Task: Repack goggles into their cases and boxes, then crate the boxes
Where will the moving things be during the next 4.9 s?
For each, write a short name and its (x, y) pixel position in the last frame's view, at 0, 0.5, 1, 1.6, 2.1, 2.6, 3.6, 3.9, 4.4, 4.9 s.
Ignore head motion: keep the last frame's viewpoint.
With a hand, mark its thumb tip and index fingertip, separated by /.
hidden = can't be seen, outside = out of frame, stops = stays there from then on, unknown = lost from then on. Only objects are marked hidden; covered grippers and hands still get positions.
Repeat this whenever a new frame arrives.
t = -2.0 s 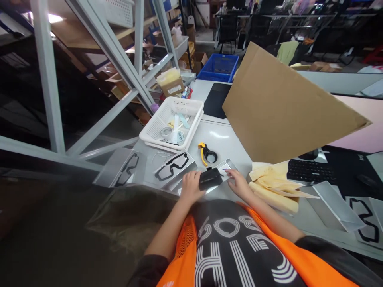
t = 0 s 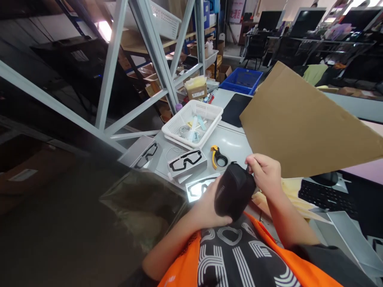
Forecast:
black zippered goggles case: (235, 191) (247, 195) (252, 175) (235, 173) (228, 180) (229, 181) hidden hidden hidden hidden
silver box with goggles print: (200, 188) (200, 188) (210, 183) (208, 186) (206, 189) (207, 189) (204, 187) (206, 180) (206, 177) (206, 177)
plain silver inner box: (347, 235) (347, 235) (347, 235) (347, 235) (347, 235) (347, 235) (347, 235) (347, 235) (347, 235) (344, 225)
left hand: (231, 219)/(225, 173) (234, 210)/(242, 182) (206, 197)/(204, 176) (199, 197)/(196, 180) (197, 198)/(195, 181) (197, 198)/(196, 181) (200, 194)/(194, 180) (205, 190)/(194, 177) (230, 191)/(223, 175) (286, 207)/(289, 193)
right hand: (248, 156)/(245, 167) (272, 187)/(264, 165) (257, 172)/(268, 158) (243, 168)/(249, 162) (234, 179)/(236, 176) (236, 180)/(237, 180) (213, 186)/(212, 183) (222, 193)/(220, 184) (341, 236)/(351, 225) (355, 252)/(372, 233)

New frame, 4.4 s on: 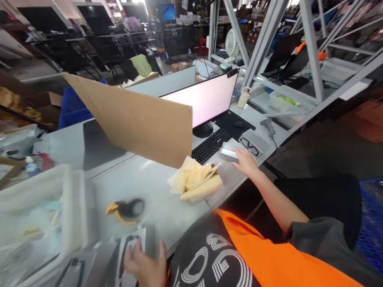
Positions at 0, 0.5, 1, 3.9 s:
plain silver inner box: (230, 151) (230, 151) (234, 173) (154, 283)
goggles-print box sleeve: (253, 145) (253, 145) (253, 145) (196, 192)
left hand: (160, 239)/(139, 236) (193, 200)/(183, 192) (234, 188)/(211, 156) outside
right hand: (231, 164)/(228, 152) (242, 159)/(237, 142) (243, 171)/(235, 146) (201, 221)/(188, 196)

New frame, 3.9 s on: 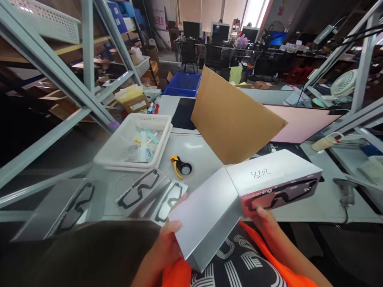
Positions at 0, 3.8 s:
goggles-print box sleeve: (276, 182) outside
left hand: (180, 227)/(176, 200) (111, 210)/(66, 223)
right hand: (261, 206)/(247, 184) (251, 201)/(245, 196)

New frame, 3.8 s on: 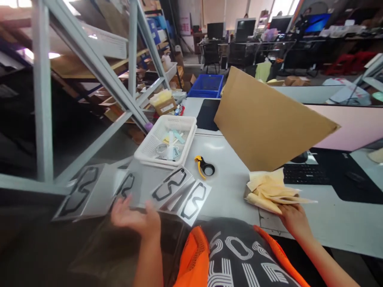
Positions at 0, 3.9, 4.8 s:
bundle of yellow cloths: (272, 191) (197, 115) hidden
large cardboard sheet with labels: (266, 120) (220, 156) (199, 161)
left hand: (151, 202)/(121, 207) (204, 253)/(195, 227) (150, 219)/(139, 206)
right hand: (282, 213)/(275, 206) (220, 207)/(216, 195) (279, 254)/(270, 242)

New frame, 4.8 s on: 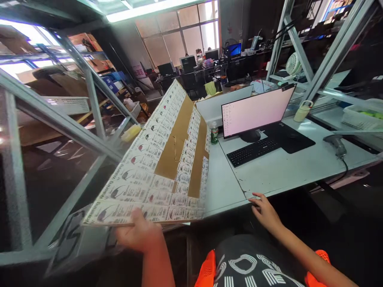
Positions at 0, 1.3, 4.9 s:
large cardboard sheet with labels: (168, 159) hidden outside
right hand: (254, 205)/(248, 201) outside unknown

